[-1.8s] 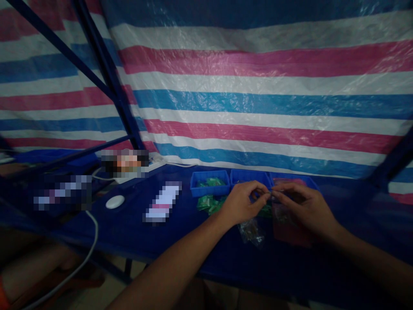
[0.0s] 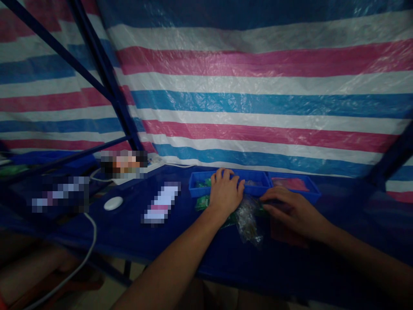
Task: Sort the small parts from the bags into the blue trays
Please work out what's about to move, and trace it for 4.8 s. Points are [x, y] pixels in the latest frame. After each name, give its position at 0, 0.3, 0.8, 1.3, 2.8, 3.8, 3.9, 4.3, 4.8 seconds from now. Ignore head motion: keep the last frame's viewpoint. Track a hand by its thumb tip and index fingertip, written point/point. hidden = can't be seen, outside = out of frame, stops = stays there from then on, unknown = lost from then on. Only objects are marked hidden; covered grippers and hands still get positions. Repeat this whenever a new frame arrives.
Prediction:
small clear bag of parts: [245, 214] [245, 214] [245, 214] [250, 213] [269, 195] stops
left hand: [244, 182]/[240, 178] [248, 185]/[242, 181] [250, 186]/[246, 174] [258, 191]/[261, 182] [265, 197]/[267, 193] [262, 195]/[264, 190] [263, 194]/[266, 185] [272, 201]/[272, 191] [268, 194]/[270, 194]
right hand: [265, 209]/[260, 203] [264, 219]/[254, 210] [267, 211]/[259, 208] [268, 212]/[262, 211] [271, 196]/[269, 192] [273, 195]/[270, 188] [274, 193]/[272, 186] [274, 194]/[272, 184] [272, 194]/[269, 188]

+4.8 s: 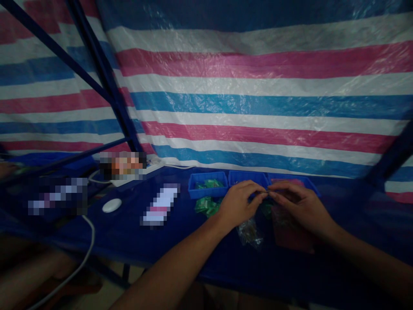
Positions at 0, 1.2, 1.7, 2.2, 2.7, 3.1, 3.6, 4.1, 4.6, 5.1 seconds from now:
small clear bag of parts: [268, 195] [266, 193] [268, 193] [267, 192] [263, 191] [250, 183] hidden hidden hidden hidden
left hand: [267, 196]/[269, 195] [266, 195]/[264, 177] [271, 200]/[270, 193] [263, 196]/[264, 195] [261, 194]/[271, 190] [250, 183]/[253, 174] [255, 191]/[254, 187] [242, 185]/[250, 180] [249, 190]/[252, 182] [240, 190]/[232, 191]
right hand: [272, 196]/[269, 190] [271, 198]/[269, 193] [273, 198]/[268, 192] [273, 196]/[272, 182] [273, 198]/[265, 195] [271, 199]/[263, 190] [261, 231]/[248, 215] [262, 228]/[249, 214] stops

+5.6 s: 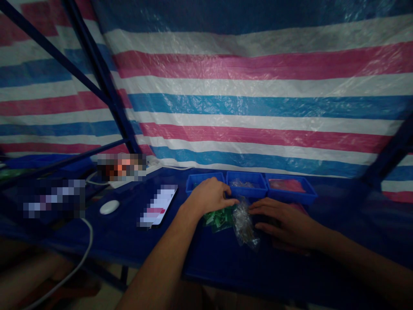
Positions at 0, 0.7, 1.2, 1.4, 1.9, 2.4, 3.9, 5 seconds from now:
small bag of green parts: [225, 209] [229, 206] [230, 205] [238, 199] [263, 198] [265, 190] [268, 197] [268, 191]
left hand: [239, 202]/[231, 199] [231, 201]/[236, 200] [231, 204]/[237, 202] [242, 196]/[244, 194] [267, 199]/[267, 196] [265, 200]/[264, 183] [264, 198]/[270, 192] [265, 200]/[270, 183]
right hand: [259, 229]/[247, 217] [258, 229]/[248, 216] [259, 228]/[247, 216] [261, 214]/[255, 204] [266, 209]/[260, 186] [268, 199]/[268, 188] [275, 188]/[270, 201] [278, 184]/[269, 188]

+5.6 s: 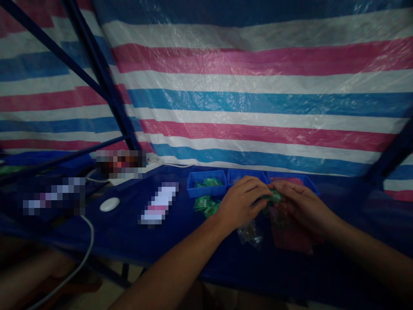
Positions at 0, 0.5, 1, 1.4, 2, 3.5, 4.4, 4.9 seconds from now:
small bag of green parts: [272, 196] [243, 176] [221, 177] [218, 178] [211, 181] stops
small clear bag of brownish parts: [250, 234] [250, 234] [250, 234] [250, 234] [248, 220] [268, 194] [268, 195] [271, 197]
left hand: [271, 201]/[275, 196] [242, 175]/[246, 170] [220, 175]/[218, 176] [221, 173]/[220, 173] [257, 191]/[260, 188] [266, 198]/[270, 188] [266, 198]/[268, 192] [268, 198]/[270, 196]
right hand: [277, 186]/[271, 185] [277, 184]/[267, 185] [276, 187]/[266, 187] [265, 220]/[255, 207] [261, 219]/[250, 216] [272, 192]/[269, 196] [271, 199]/[268, 190] [273, 198]/[273, 188]

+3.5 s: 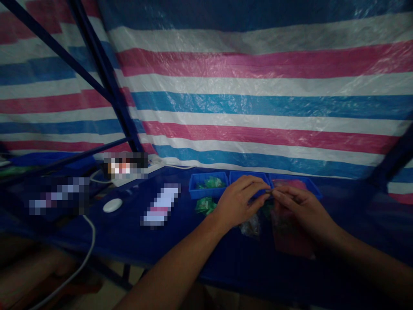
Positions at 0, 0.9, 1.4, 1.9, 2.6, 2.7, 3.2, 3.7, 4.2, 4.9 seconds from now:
left hand: [269, 200]/[273, 190] [269, 200]/[271, 194] [271, 200]/[273, 198] [271, 207]/[273, 201] [267, 197]/[274, 196] [267, 196]/[273, 193] [266, 194]/[266, 184] [269, 200]/[273, 198] [269, 200]/[272, 195] [268, 193]/[271, 190]
right hand: [275, 194]/[272, 198] [274, 201]/[271, 192] [275, 200]/[276, 190] [272, 200]/[272, 192] [272, 200]/[273, 200] [271, 201]/[271, 199] [271, 201]/[269, 195] [273, 202]/[275, 191] [273, 199]/[274, 194] [272, 201]/[271, 197]

